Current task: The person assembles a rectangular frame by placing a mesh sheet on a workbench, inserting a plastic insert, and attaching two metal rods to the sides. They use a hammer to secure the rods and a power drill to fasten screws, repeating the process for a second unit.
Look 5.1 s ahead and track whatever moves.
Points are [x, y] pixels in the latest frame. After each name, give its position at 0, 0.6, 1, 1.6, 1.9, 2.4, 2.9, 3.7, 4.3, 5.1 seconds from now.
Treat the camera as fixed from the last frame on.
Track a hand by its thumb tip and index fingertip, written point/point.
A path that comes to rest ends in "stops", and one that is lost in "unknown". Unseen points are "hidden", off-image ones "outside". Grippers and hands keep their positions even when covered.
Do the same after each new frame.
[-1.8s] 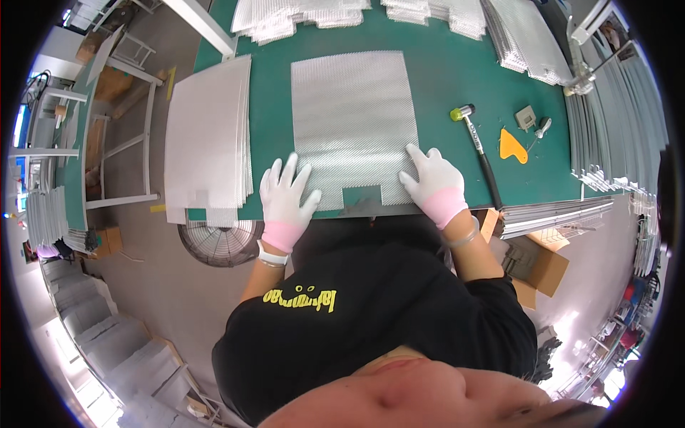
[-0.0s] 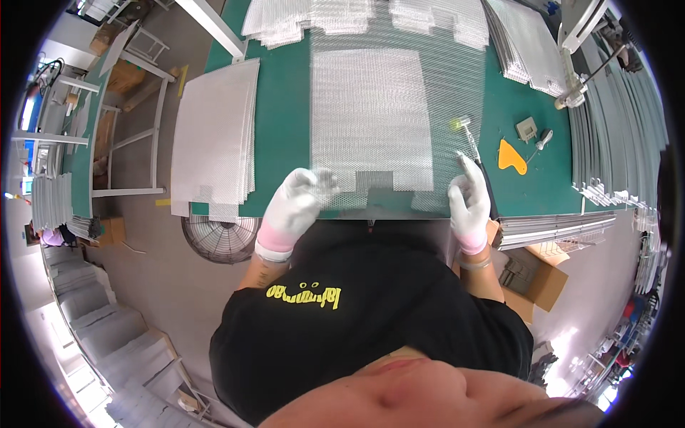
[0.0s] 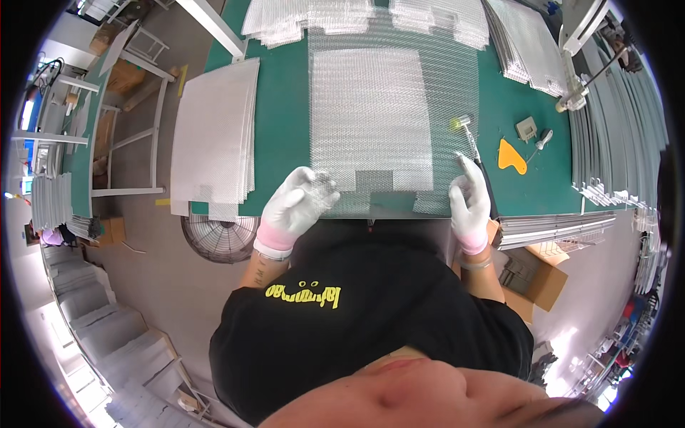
notched mesh sheet: [392, 112] [375, 116] [372, 118] [370, 119] [369, 117] hidden hidden hidden hidden hidden
notched mesh sheet: hidden hidden hidden hidden hidden [361, 110] [361, 115] [377, 113] [371, 118] [369, 116]
left hand: [309, 188]/[320, 164] [334, 168]/[320, 143] [337, 167]/[323, 144] [334, 167]/[321, 145] [334, 169]/[321, 147] [340, 167]/[332, 142] [341, 168]/[328, 135] [336, 159]/[308, 119] [334, 158]/[316, 126] [337, 155]/[319, 124]
right hand: [454, 187]/[460, 156] [418, 169]/[435, 137] [412, 166]/[427, 136] [409, 168]/[424, 139] [414, 168]/[424, 141] [382, 12]/[393, 15] [422, 136]/[435, 110] [434, 140]/[428, 124] [425, 147]/[436, 128] [422, 143]/[438, 122]

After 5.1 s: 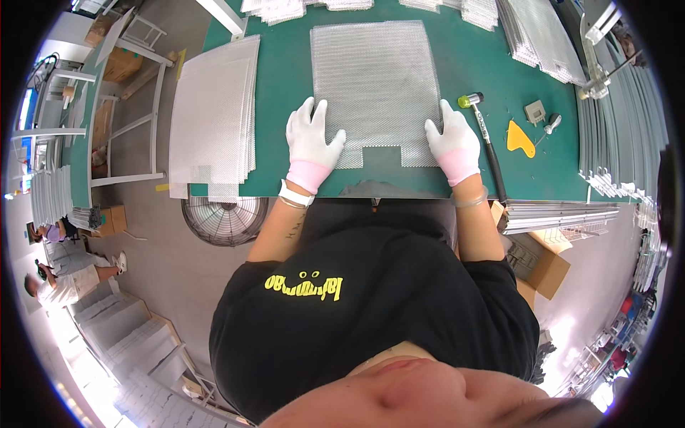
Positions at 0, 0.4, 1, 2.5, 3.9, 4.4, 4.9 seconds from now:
stack of notched mesh sheets: [375, 96] [375, 96] [376, 96] [378, 97] [378, 97] [380, 96] [388, 99]
notched mesh sheet: hidden hidden hidden [358, 103] [381, 94] [385, 95] [397, 100]
left hand: [341, 133]/[322, 101] [341, 133]/[320, 100] [342, 134]/[325, 101] [279, 116]/[304, 91] [336, 123]/[323, 92] stops
right hand: [429, 122]/[445, 101] [431, 123]/[442, 104] [430, 125]/[443, 101] [438, 177]/[423, 173] [431, 175]/[421, 160] [425, 143]/[435, 117] [542, 55]/[560, 55]

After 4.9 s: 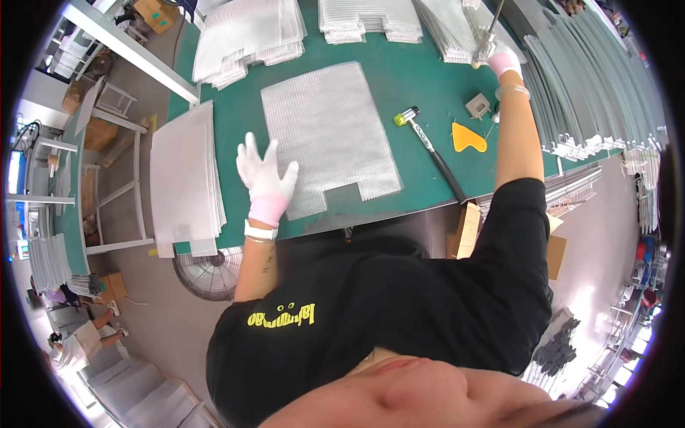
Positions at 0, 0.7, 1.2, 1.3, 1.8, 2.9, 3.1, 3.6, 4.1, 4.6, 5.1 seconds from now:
notched mesh sheet: [471, 27] [470, 24] [469, 24] [472, 25] [465, 21] [325, 92] [307, 116] [325, 131] [328, 140] [328, 138] hidden
left hand: [293, 166]/[272, 142] [308, 188]/[284, 157] [311, 192]/[286, 162] [312, 193]/[287, 162] [314, 194]/[293, 162] [346, 172]/[343, 146] [299, 175]/[300, 155] [307, 180]/[276, 149] [311, 182]/[283, 155] [309, 181]/[281, 153] [309, 199]/[291, 166]
right hand: [476, 49]/[495, 42] [470, 50]/[490, 42] [462, 58]/[484, 47] [463, 55]/[482, 46] [494, 29]/[518, 32] [370, 187]/[394, 134] [399, 166]/[418, 120] [386, 159]/[403, 119] [381, 164]/[389, 134] [384, 164]/[389, 141] [473, 107]/[482, 98]

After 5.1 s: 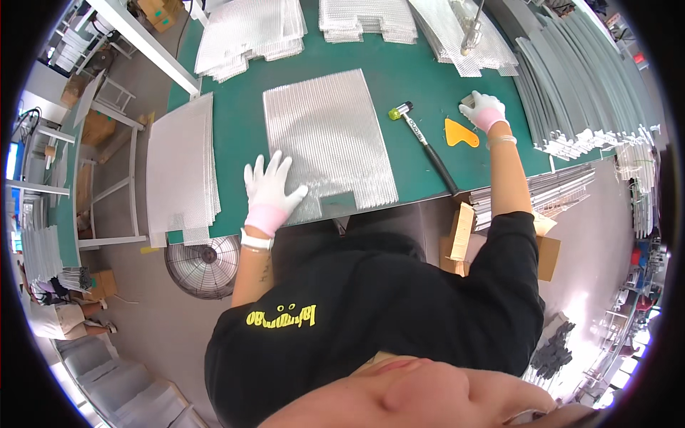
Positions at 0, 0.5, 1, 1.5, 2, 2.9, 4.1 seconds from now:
stack of notched mesh sheets: [326, 142] [328, 158] [329, 157] [327, 158] [328, 160] [329, 159] [333, 156]
gray plastic latch insert: [471, 103] [382, 253] [338, 240] [353, 230] [353, 228] [351, 231] [359, 221]
left hand: [303, 192]/[286, 159] [281, 236]/[284, 233] [298, 214]/[310, 226] [320, 217]/[334, 218] [326, 220]/[334, 219] [341, 225]/[350, 232] [358, 187]/[369, 157]
right hand: [465, 106]/[475, 98] [390, 240]/[378, 210] [335, 238]/[343, 229] [360, 229]/[351, 225] [359, 225]/[357, 224] [376, 209]/[373, 219] [364, 215]/[350, 218]

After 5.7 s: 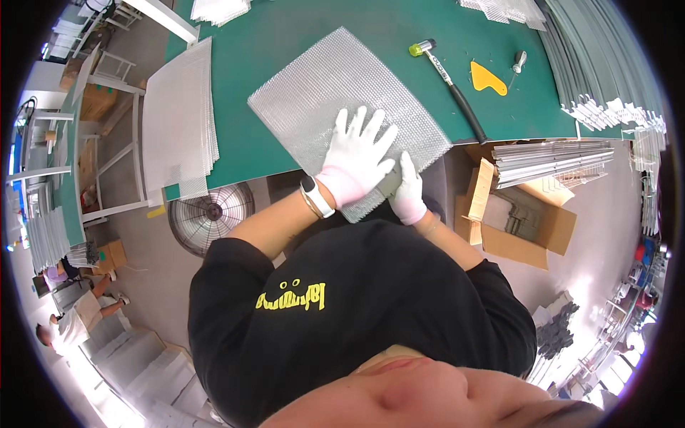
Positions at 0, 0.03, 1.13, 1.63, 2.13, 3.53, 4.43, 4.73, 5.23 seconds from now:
stack of notched mesh sheets: [348, 118] [348, 116] [359, 89] [343, 69] [343, 69] [343, 69] [330, 52] [340, 41] [351, 42]
gray plastic latch insert: [390, 182] [388, 180] [369, 156] [336, 125] [336, 125] [336, 125] [315, 101] [338, 85] [348, 85]
bendable metal frame rail: hidden hidden hidden [555, 168] [514, 171] [418, 161] [431, 152] [420, 143] [428, 157]
left hand: [388, 160]/[392, 126] [386, 156]/[391, 123] [366, 167]/[381, 131] [391, 192]/[407, 173] [434, 188]/[438, 157] [373, 156]/[390, 156] [361, 107]/[381, 103] [389, 78]/[400, 73] [415, 96]/[414, 84]
right hand: [404, 158]/[390, 156] [400, 155]/[384, 153] [514, 191]/[517, 195] [507, 177]/[502, 180] [441, 174]/[434, 170] [420, 122]/[412, 101] [433, 137]/[441, 107] [423, 120]/[418, 95] [431, 142]/[427, 116]

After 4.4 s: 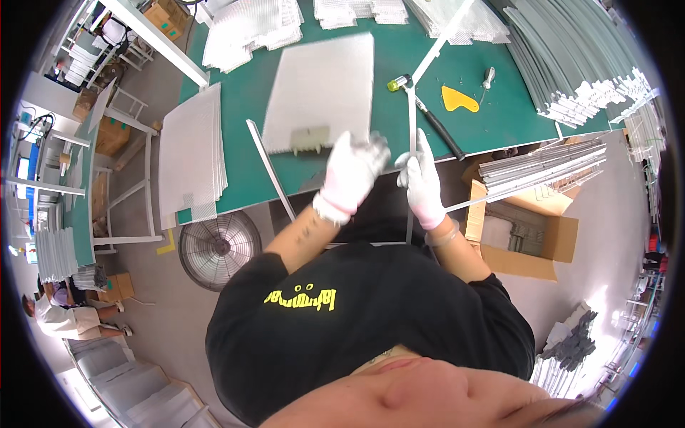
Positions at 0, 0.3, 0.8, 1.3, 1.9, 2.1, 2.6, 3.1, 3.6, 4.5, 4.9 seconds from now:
stack of notched mesh sheets: [321, 94] [330, 84] [338, 84] [338, 81] [339, 85] [341, 82] [340, 85] [340, 90] [345, 65] outside outside
gray plastic latch insert: [310, 138] [330, 123] [338, 122] [339, 118] [340, 119] [342, 119] [343, 122] [349, 126] [355, 117] [295, 72] [317, 73]
bendable metal frame rail: [412, 171] [403, 165] [411, 177] [412, 179] [416, 177] [416, 178] [415, 177] [422, 173] [428, 170] [397, 101] [391, 91]
left hand: [350, 140]/[366, 135] [372, 112]/[382, 108] [395, 126]/[395, 115] [392, 116]/[391, 104] [395, 122]/[399, 114] [399, 126]/[400, 118] [391, 111]/[396, 107] [287, 139]/[282, 129] [291, 127]/[280, 108] [186, 97]/[188, 81] [245, 91]/[242, 89]
right hand: [411, 157]/[417, 131] [401, 143]/[397, 123] [410, 161]/[407, 141] [409, 166]/[408, 144] [414, 169]/[415, 146] [413, 166]/[414, 144] [408, 152]/[409, 132] [396, 115]/[397, 115] [407, 110]/[403, 104] [382, 38]/[413, 60] [388, 51]/[395, 58]

